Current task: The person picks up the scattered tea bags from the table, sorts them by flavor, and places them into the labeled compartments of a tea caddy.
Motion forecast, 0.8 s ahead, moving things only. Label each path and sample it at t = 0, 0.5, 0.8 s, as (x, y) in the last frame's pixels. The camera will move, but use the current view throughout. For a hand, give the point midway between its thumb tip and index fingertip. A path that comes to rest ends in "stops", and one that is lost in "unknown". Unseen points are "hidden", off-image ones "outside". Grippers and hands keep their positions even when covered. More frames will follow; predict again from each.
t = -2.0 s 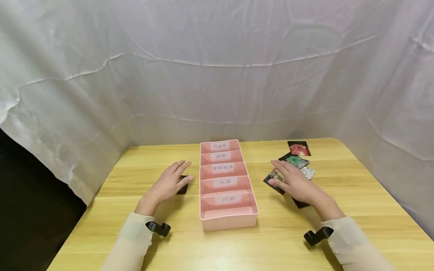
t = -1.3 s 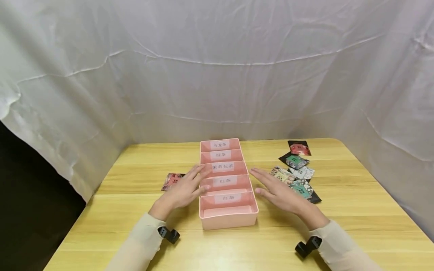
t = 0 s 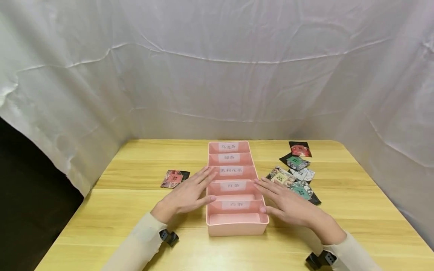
right hand: (259, 195) (263, 195) (276, 179)

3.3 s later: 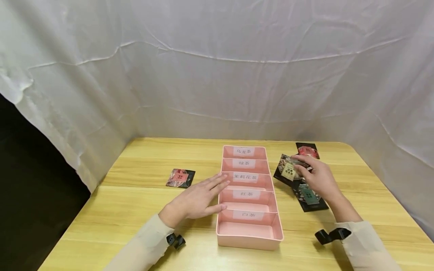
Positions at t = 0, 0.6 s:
yellow and black tea bag: (289, 170) (271, 152)
right hand: (293, 161) (274, 141)

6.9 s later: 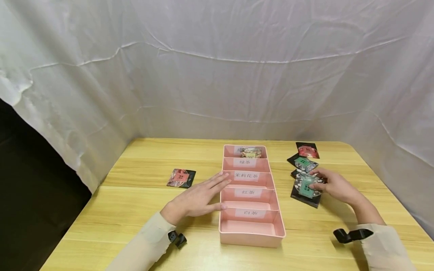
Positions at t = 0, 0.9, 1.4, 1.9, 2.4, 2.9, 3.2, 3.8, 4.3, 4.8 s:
teal floral tea bag: (307, 188) (290, 163) (269, 165) (255, 173) (250, 180) (254, 180) stops
right hand: (309, 180) (298, 154) (276, 156) (260, 166) (253, 176) (266, 169) (279, 162) (301, 160) (311, 168) (313, 175)

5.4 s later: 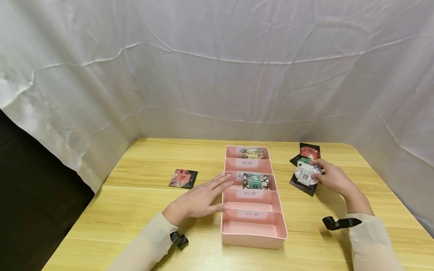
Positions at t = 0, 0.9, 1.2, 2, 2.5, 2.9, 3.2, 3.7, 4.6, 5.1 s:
white and black tea bag: (307, 177) (289, 165) (282, 167) (257, 199) (253, 217) (256, 223) (260, 226) stops
right hand: (312, 170) (295, 158) (287, 160) (260, 187) (253, 205) (256, 212) (263, 219) (271, 198) (293, 166) (305, 162)

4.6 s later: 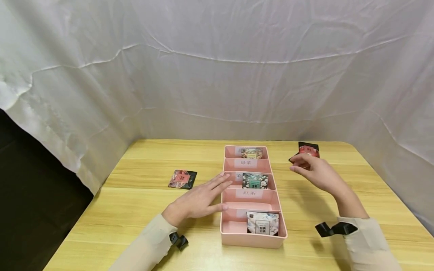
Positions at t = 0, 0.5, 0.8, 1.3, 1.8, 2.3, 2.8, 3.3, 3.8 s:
right hand: (291, 165) (304, 161) (312, 160) (315, 161) (316, 161) (313, 164) (311, 168) (306, 164) (303, 149)

